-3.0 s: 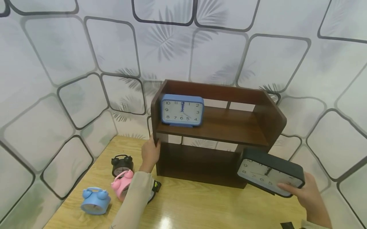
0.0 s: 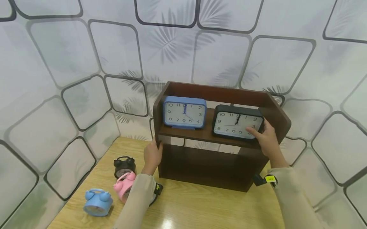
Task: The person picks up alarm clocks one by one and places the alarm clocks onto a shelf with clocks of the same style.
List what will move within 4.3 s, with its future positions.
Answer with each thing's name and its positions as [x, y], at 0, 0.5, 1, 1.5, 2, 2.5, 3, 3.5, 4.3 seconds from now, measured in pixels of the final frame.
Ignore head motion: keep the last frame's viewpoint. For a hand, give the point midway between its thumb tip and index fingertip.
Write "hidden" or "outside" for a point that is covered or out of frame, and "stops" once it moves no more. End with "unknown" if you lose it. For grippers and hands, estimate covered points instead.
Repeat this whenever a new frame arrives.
right hand: [248, 121] [248, 118] [248, 118] [251, 117] [252, 116] [260, 115] [281, 133] [274, 152] [261, 158]

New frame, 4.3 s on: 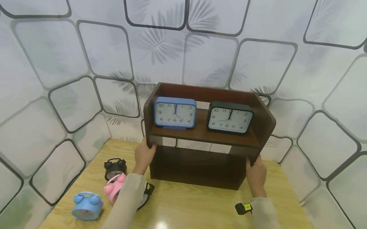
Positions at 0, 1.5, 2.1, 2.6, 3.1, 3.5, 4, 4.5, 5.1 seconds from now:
black twin-bell alarm clock: [142, 199] [142, 199] [142, 199] [142, 199] [142, 199] [142, 199] [142, 193] stops
left hand: [153, 139] [148, 171] [150, 185] [148, 188] [148, 183] [143, 182] [143, 181] [138, 187] [137, 193]

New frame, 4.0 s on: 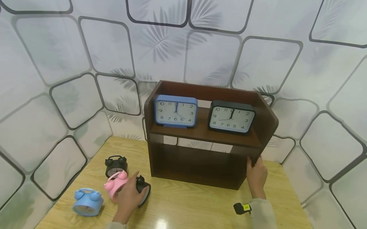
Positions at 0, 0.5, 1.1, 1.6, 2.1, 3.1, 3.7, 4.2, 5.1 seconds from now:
black twin-bell alarm clock: [140, 191] [140, 190] [139, 192] [139, 192] [139, 190] [142, 188] [169, 174] [202, 162] [221, 162]
left hand: [143, 179] [138, 185] [137, 191] [136, 193] [137, 192] [142, 190] [170, 176] [202, 164] [220, 161]

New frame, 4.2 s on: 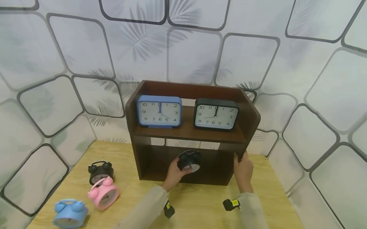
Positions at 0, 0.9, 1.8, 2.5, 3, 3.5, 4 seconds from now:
black twin-bell alarm clock: [189, 162] [209, 160] [214, 161] stops
left hand: [190, 163] [208, 159] [213, 159] [215, 160] [215, 160] [213, 160] [211, 160]

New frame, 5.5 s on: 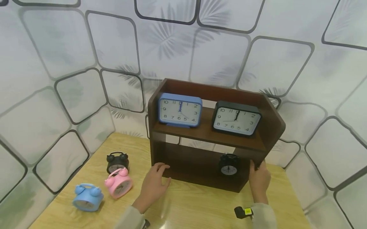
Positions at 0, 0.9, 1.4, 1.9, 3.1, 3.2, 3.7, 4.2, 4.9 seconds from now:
left hand: [170, 173] [125, 173] [124, 175] [125, 174] [118, 179] [118, 180] [124, 178] [125, 181] [126, 181]

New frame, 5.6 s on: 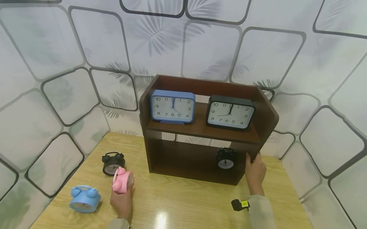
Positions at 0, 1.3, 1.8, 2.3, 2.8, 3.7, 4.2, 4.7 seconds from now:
pink twin-bell alarm clock: [123, 181] [128, 178] [145, 174] [173, 164] [189, 160] [202, 159] [204, 158] [205, 158]
left hand: [126, 182] [132, 179] [147, 177] [174, 167] [190, 163] [203, 161] unknown

